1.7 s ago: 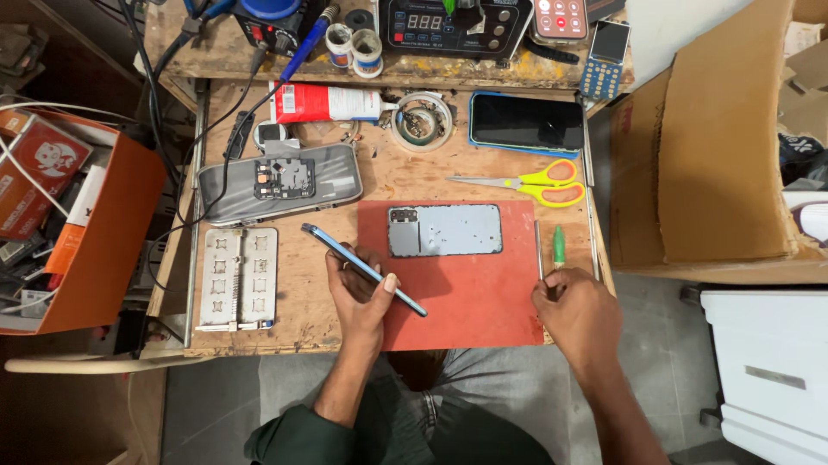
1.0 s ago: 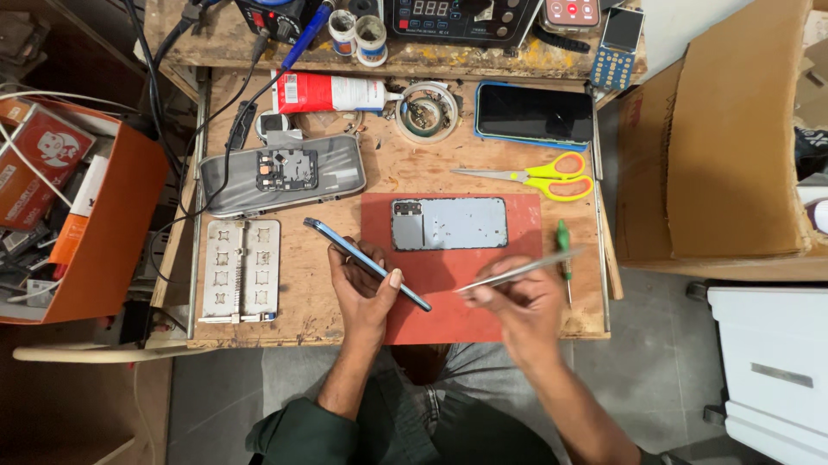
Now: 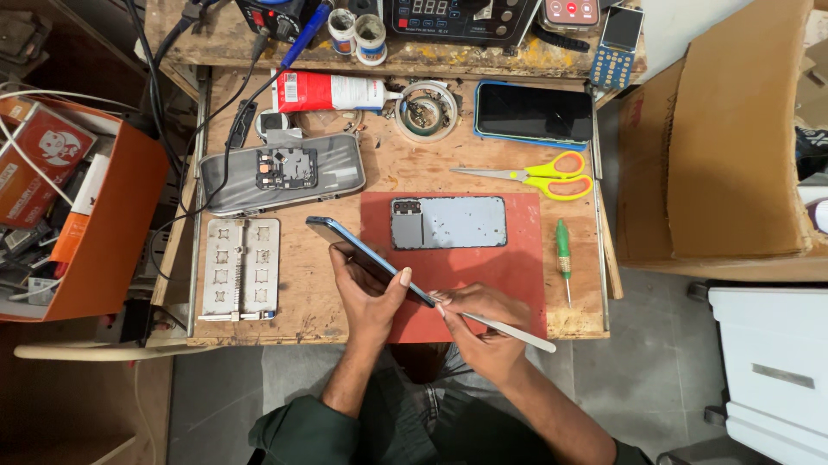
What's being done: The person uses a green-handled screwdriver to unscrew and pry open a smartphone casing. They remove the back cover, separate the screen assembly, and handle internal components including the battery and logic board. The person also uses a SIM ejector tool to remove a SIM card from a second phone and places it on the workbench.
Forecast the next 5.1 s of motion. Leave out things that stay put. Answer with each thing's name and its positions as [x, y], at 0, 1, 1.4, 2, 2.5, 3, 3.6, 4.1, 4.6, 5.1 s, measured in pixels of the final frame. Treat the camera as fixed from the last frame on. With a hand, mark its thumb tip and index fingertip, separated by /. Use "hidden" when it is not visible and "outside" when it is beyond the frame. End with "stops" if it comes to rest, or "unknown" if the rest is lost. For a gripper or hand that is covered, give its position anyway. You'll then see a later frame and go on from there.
blue smartphone body: [370, 261] [370, 268] [374, 273] [363, 264] [361, 262] [360, 262] [355, 273] [351, 276] [354, 270] [354, 267]
metal tweezers: [498, 325] [503, 312] [507, 276] [509, 277] [497, 284] [498, 289] [495, 305] [452, 346] [509, 285] [494, 286]
left hand: [408, 269]/[367, 246] [418, 277]/[363, 252] [423, 284]/[370, 260] [402, 268]/[356, 249] [401, 266]/[350, 242] [400, 265]/[351, 243] [400, 267]/[345, 254] [393, 262]/[337, 258] [394, 259]/[330, 249] [393, 257]/[327, 246]
right hand: [441, 306]/[445, 302] [450, 290]/[464, 296] [451, 290]/[460, 287] [454, 278]/[456, 268] [451, 282]/[458, 276] [451, 287]/[460, 285] [446, 286]/[453, 287] [427, 291]/[429, 296] [463, 272]/[465, 265] [450, 277]/[454, 269]

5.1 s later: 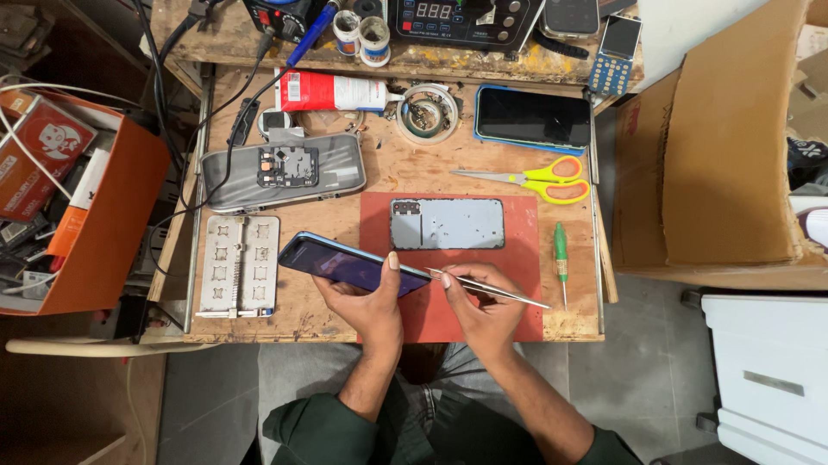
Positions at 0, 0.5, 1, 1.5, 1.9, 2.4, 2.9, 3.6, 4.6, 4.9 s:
blue smartphone body: [353, 266] [350, 267] [356, 262] [374, 246] [390, 246] [398, 245] [398, 244] [395, 254] stops
metal tweezers: [492, 288] [468, 332] [483, 327] [484, 293] [546, 245] [545, 259] stops
SIM tray with red SIM card: hidden hidden [426, 264] [432, 282] [434, 289] [433, 295] [450, 270] [476, 233] stops
green-handled screwdriver: [561, 260] [561, 260] [561, 260] [561, 260] [562, 237] [564, 260] stops
left hand: [392, 257]/[327, 245] [392, 254]/[335, 249] [396, 249]/[339, 244] [421, 254]/[366, 241] [429, 260]/[375, 236] [435, 262]/[383, 242] [434, 262]/[383, 241] [435, 270]/[372, 224] [438, 278]/[389, 228] [438, 280]/[389, 228]
right hand: [448, 278]/[453, 270] [429, 279]/[433, 279] [442, 278]/[443, 273] [491, 298]/[503, 293] [542, 262]/[551, 247] [441, 296]/[442, 286] [436, 300]/[441, 290] [472, 233]/[473, 222] [445, 320]/[438, 305] [445, 323]/[438, 309]

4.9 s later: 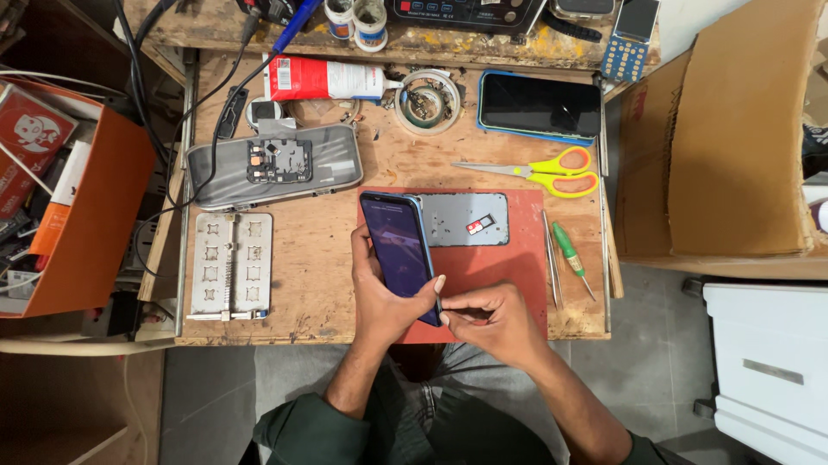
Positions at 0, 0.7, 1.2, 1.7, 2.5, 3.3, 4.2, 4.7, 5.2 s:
blue smartphone body: [401, 254] [402, 255] [404, 256] [423, 268] [471, 307] [443, 297] [438, 295] [429, 292] [432, 291]
left hand: [440, 278]/[388, 223] [441, 279]/[388, 223] [442, 284]/[390, 226] [457, 293]/[405, 235] [445, 325]/[466, 273] [417, 295]/[397, 246] [407, 296]/[398, 267] [410, 304]/[399, 266] [414, 306]/[400, 266]
right hand: [447, 320]/[440, 306] [445, 319]/[441, 309] [447, 316]/[443, 306] [470, 259]/[476, 218] [530, 314]/[517, 269] [511, 329]/[504, 312] [496, 317]/[496, 308] [463, 305]/[466, 296] [485, 311]/[466, 289]

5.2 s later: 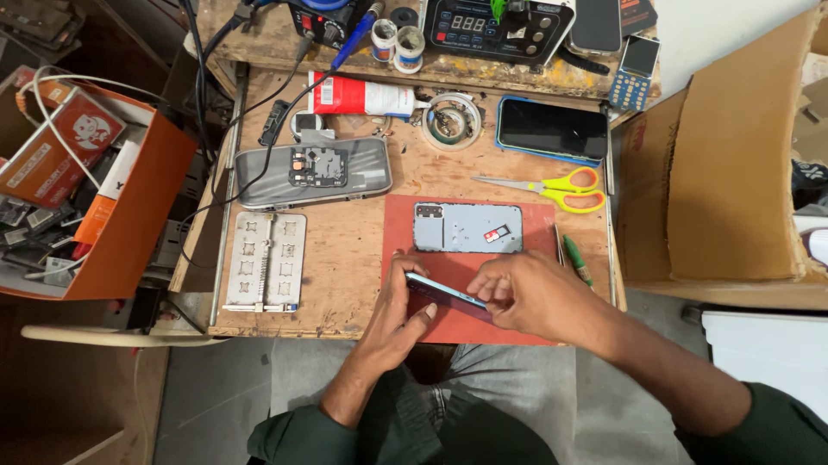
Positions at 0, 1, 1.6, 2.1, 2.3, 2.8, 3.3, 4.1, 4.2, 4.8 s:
blue smartphone body: [449, 296] [420, 288] [452, 315] [467, 292] [469, 294] [473, 290] [478, 299] stops
black-screen smartphone with silver edge: [595, 25] [595, 25] [595, 25] [595, 25] [595, 25] outside [657, 98] outside hidden hidden
left hand: [431, 310]/[419, 272] [445, 317]/[418, 263] [451, 325]/[411, 293] [440, 337]/[421, 304] [435, 331]/[418, 298] [429, 327]/[416, 290] [456, 287]/[454, 230] [369, 453]/[322, 416] [282, 432]/[289, 373] [440, 347]/[447, 326]
right hand: [498, 317]/[480, 296] [414, 288]/[418, 279] [488, 356]/[459, 289] [554, 213]/[567, 167] [614, 48]/outside [564, 46]/outside [576, 202]/[706, 151] [462, 388]/[459, 309] [469, 385]/[465, 314] [481, 437]/[482, 377]

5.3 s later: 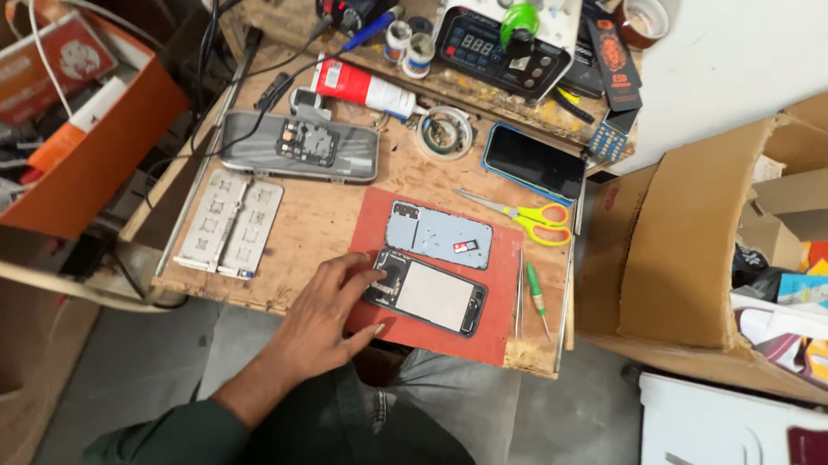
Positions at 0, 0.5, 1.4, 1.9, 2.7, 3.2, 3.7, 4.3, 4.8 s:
blue smartphone body: [424, 292] [407, 292] [419, 295] [420, 297] [405, 286] [401, 288] [396, 294] [448, 278] [433, 275]
blue phone mid-frame housing: hidden hidden hidden hidden [412, 268] [412, 269] [406, 288] [447, 278] [437, 275]
left hand: [380, 328]/[380, 277] [392, 320]/[387, 246] [392, 319]/[386, 247] [399, 320]/[377, 252] [410, 303]/[374, 213] [406, 307]/[371, 215] [405, 325]/[384, 223] [393, 282]/[393, 208] [426, 276]/[417, 201]
right hand: [414, 405]/[416, 362] [420, 296]/[408, 288] [438, 306]/[443, 273] [452, 336]/[453, 280] [444, 316]/[441, 274] [451, 311]/[442, 281] [464, 290]/[461, 267] [488, 307]/[453, 294] [445, 326]/[447, 284]

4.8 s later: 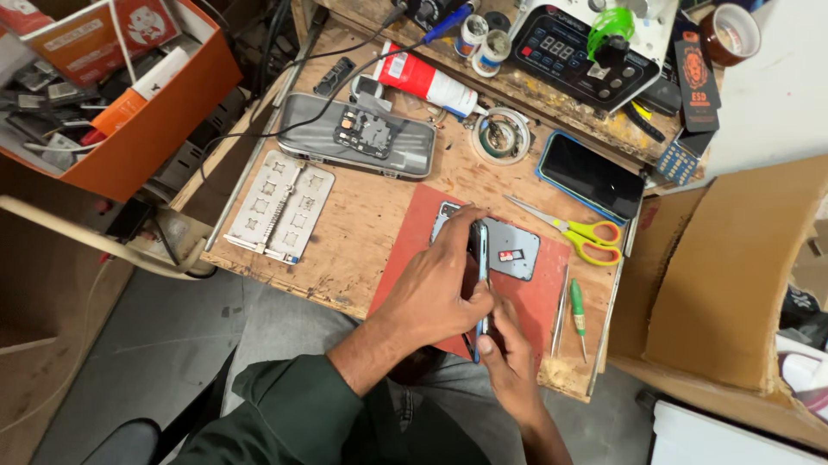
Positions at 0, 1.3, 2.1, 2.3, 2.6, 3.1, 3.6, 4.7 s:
blue smartphone body: [480, 284] [485, 300] [492, 306] [475, 310] [467, 305] [470, 315] stops
blue phone mid-frame housing: [483, 284] [479, 302] [419, 285] [398, 262] [376, 239] [511, 270] [493, 244] [491, 242]
left hand: [477, 285]/[479, 208] [502, 295]/[479, 212] [431, 261]/[407, 206] [408, 257]/[378, 178] [372, 243]/[349, 148] [489, 328]/[486, 213] [441, 332]/[452, 255] [440, 284]/[434, 280]
right hand: [480, 336]/[484, 293] [492, 348]/[486, 303] [541, 316]/[506, 324] [518, 303]/[499, 300] [510, 307]/[507, 292] [509, 319]/[538, 250] [498, 288]/[516, 211] [471, 335]/[493, 281]

